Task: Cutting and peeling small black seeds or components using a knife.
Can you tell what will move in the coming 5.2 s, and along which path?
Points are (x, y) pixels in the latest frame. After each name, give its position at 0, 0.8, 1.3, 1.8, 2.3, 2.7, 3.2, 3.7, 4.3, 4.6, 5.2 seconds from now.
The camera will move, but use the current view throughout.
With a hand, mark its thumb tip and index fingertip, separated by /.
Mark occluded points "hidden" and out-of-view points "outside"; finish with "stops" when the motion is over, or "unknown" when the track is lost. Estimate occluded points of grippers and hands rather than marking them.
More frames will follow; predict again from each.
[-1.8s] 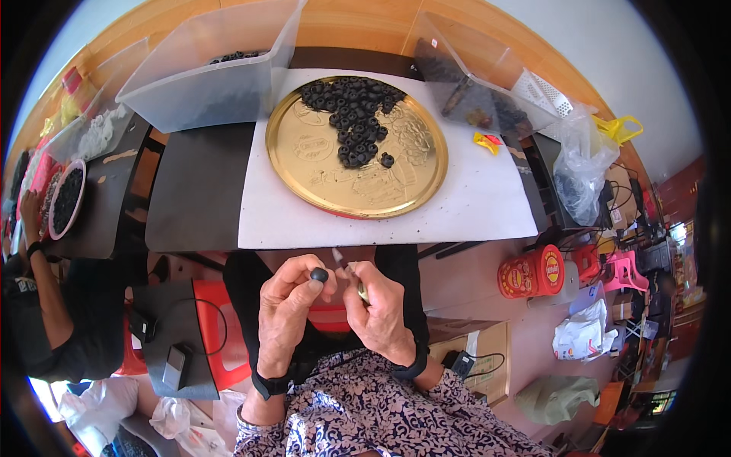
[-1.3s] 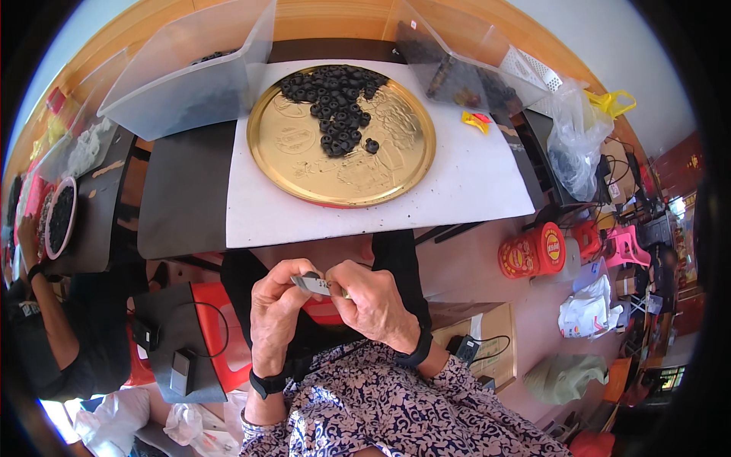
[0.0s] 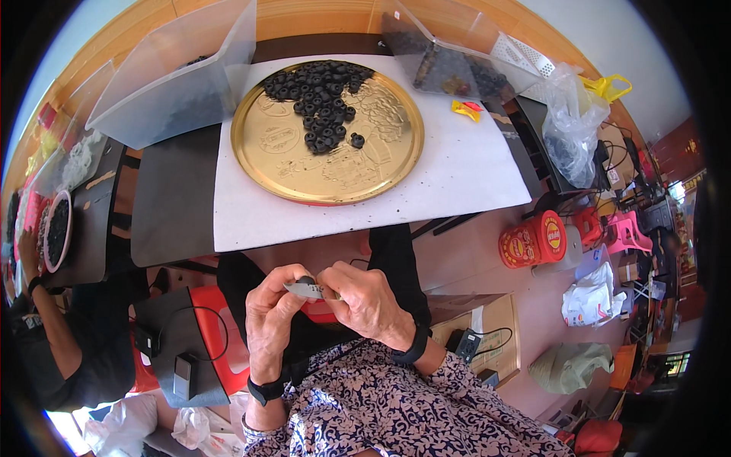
small knife with pale handle: (323, 294) (355, 278) (358, 266) (361, 271) (300, 241) (237, 3) (367, 128) (342, 205) (375, 232) (382, 233) (386, 237)
small black seed: (305, 281) (312, 287) (317, 283) (310, 274) (231, 139) (189, 41) hidden hidden hidden hidden hidden
small black seed: (358, 141) (358, 141) (358, 141) (358, 141) (358, 141) (358, 141) (346, 173) (331, 214) (341, 262) (346, 262) (348, 265)
left hand: (303, 290)/(308, 282) (308, 296)/(315, 281) (319, 290)/(322, 277) (298, 279)/(317, 269) (275, 244)/(294, 225) (265, 220)/(285, 201) (274, 226)/(287, 208) (310, 248)/(322, 236) (341, 269)/(350, 257) (350, 270)/(352, 253) (341, 269)/(350, 257)
right hand: (322, 290)/(330, 289) (318, 294)/(323, 287) (326, 284)/(327, 290) (325, 282)/(325, 277) (297, 251)/(286, 231) (212, 31)/(226, 33) (366, 144)/(376, 136) (338, 223)/(333, 203) (352, 256)/(352, 253) (358, 257)/(358, 260) (363, 260)/(363, 267)

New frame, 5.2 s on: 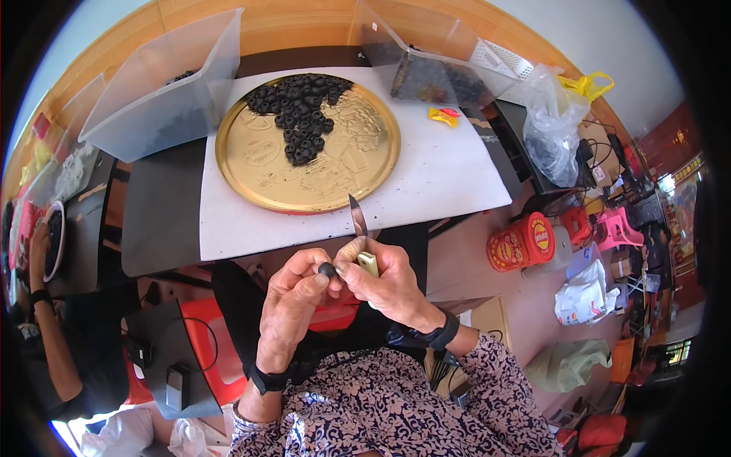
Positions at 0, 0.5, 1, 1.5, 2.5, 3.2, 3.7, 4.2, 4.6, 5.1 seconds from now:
small knife with pale handle: (363, 243) (337, 283) (335, 288) (332, 270) (355, 263) (230, 37) (313, 134) (319, 176) (332, 263) (385, 253)
small black seed: (327, 271) (316, 273) (320, 277) (328, 287) (331, 297) hidden hidden hidden hidden hidden
small black seed: hidden hidden hidden hidden hidden hidden hidden (310, 190) (330, 224) (355, 265)
left hand: (320, 275)/(329, 264) (299, 279)/(323, 269) (303, 291)/(326, 272) (327, 300)/(337, 292) (326, 299)/(335, 290) (256, 233)/(272, 216) (260, 237)/(270, 217) (279, 248)/(296, 235) (299, 262)/(307, 245) (353, 276)/(356, 258)
right hand: (341, 266)/(342, 273) (341, 280)/(350, 273) (339, 287)/(347, 280) (342, 270)/(354, 263) (328, 289)/(335, 284) (204, 64)/(215, 68) (309, 144)/(312, 137) (310, 198)/(317, 180) (321, 266)/(320, 250) (357, 263)/(359, 264)

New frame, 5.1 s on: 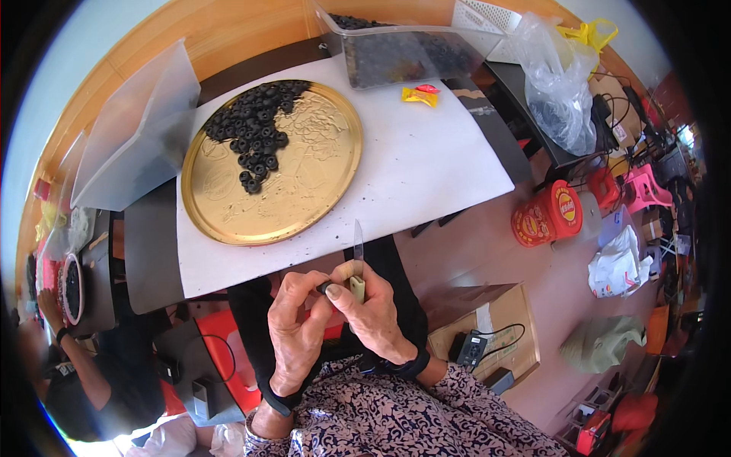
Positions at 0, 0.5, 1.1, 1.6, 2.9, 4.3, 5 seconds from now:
small knife with pale handle: (358, 272) (407, 269) (403, 284) (372, 285) (345, 307) (360, 307) (355, 307)
small black seed: (326, 288) (367, 280) (362, 285) (337, 295) (328, 297) (333, 302) (338, 296)
left hand: (326, 299)/(326, 281) (370, 289)/(373, 278) (362, 294)/(365, 279) (335, 303)/(336, 287) (317, 307)/(335, 292) (323, 311)/(345, 296) (328, 308)/(346, 291)
right hand: (326, 287)/(332, 285) (380, 275)/(375, 281) (375, 286)/(371, 293) (347, 289)/(347, 295) (345, 303)/(356, 298) (355, 308)/(365, 303) (353, 303)/(367, 302)

